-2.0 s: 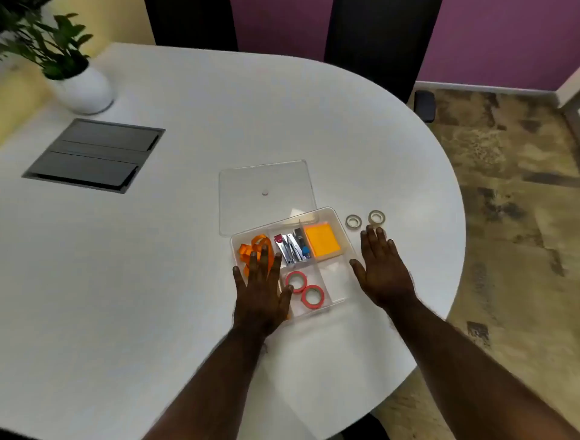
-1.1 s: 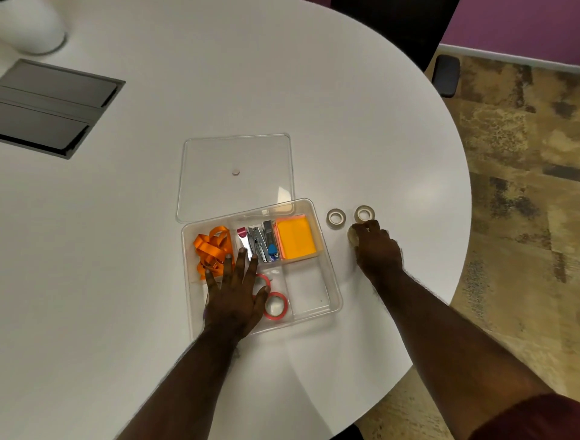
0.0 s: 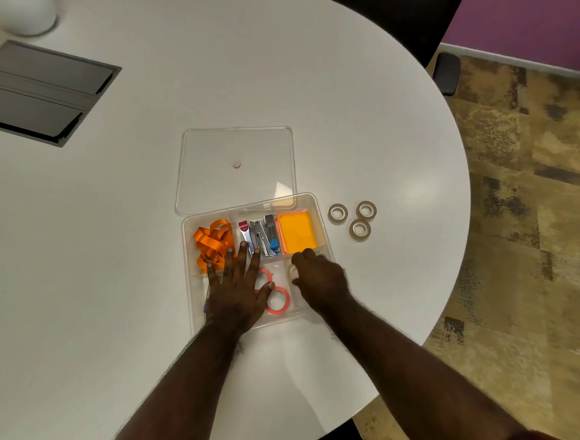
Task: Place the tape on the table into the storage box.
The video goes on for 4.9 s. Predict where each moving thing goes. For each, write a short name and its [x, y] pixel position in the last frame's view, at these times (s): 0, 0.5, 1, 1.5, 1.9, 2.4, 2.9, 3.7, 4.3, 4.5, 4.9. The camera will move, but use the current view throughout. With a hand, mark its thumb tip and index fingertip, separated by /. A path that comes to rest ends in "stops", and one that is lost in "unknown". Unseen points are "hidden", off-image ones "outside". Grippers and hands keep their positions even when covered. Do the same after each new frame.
clear tape roll: [360, 230] [359, 230] [355, 235] [311, 288] [310, 290] stops
clear tape roll: [366, 210] [366, 210] [366, 210] [366, 210] [366, 210] [365, 211] [365, 222] [337, 246] [313, 267] stops
right hand: [295, 279]/[296, 261] [360, 245]/[361, 232] [352, 246]/[361, 232] [307, 298]/[314, 275] [301, 300]/[312, 286] [367, 216]/[365, 201] [366, 225]/[367, 212] [317, 282]/[314, 266] [343, 226]/[337, 206] [346, 226]/[343, 218] [337, 234]/[337, 208]

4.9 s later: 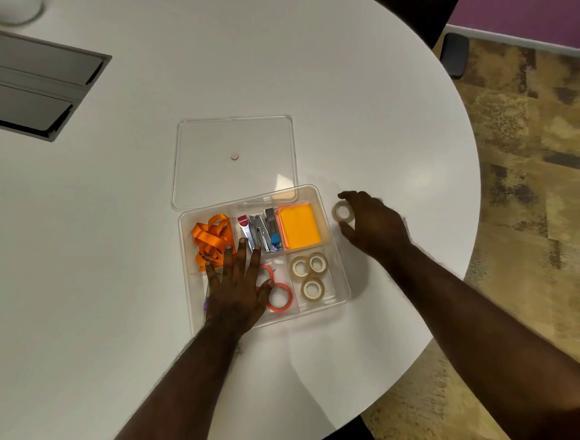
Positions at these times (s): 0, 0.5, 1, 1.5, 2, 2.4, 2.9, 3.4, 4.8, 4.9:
clear tape roll: [317, 263] [317, 263] [317, 263] [299, 264] stops
clear tape roll: [343, 212] hidden hidden hidden hidden hidden hidden hidden [306, 285] [306, 285]
right hand: [341, 228]/[340, 200] [327, 289]/[324, 270] [320, 303]/[324, 293] [311, 294]/[311, 284] [309, 268]/[313, 259] [309, 270]/[312, 259] [331, 278]/[325, 274] [342, 307]/[335, 296] [323, 287]/[322, 275] [322, 277]/[319, 267]

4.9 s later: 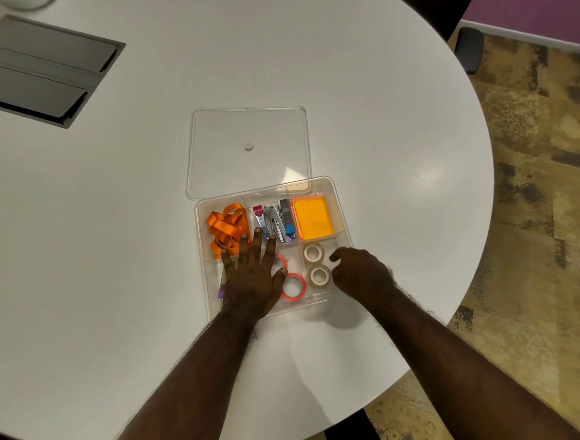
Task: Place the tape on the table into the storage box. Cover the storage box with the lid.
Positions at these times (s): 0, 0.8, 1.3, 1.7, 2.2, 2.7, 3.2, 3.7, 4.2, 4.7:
clear plastic lid: [248, 149] [248, 149] [248, 146] [244, 117] [237, 166] [279, 244] [275, 250] stops
left hand: [287, 266]/[272, 243] [186, 188]/[179, 180] [194, 183]/[191, 182] [174, 157]/[176, 153] [131, 148]/[168, 153] [196, 261]/[203, 244] [203, 265]/[200, 253] [204, 266]/[204, 257] [204, 266]/[205, 256] [206, 284]/[213, 277]
right hand: [336, 267]/[333, 257] [305, 172]/[315, 164] [306, 170]/[314, 180] [311, 139]/[310, 133] [341, 140]/[335, 135] [354, 203]/[355, 194] [340, 206]/[340, 197] [334, 201]/[335, 198] [323, 173]/[328, 187] [335, 215]/[333, 214]

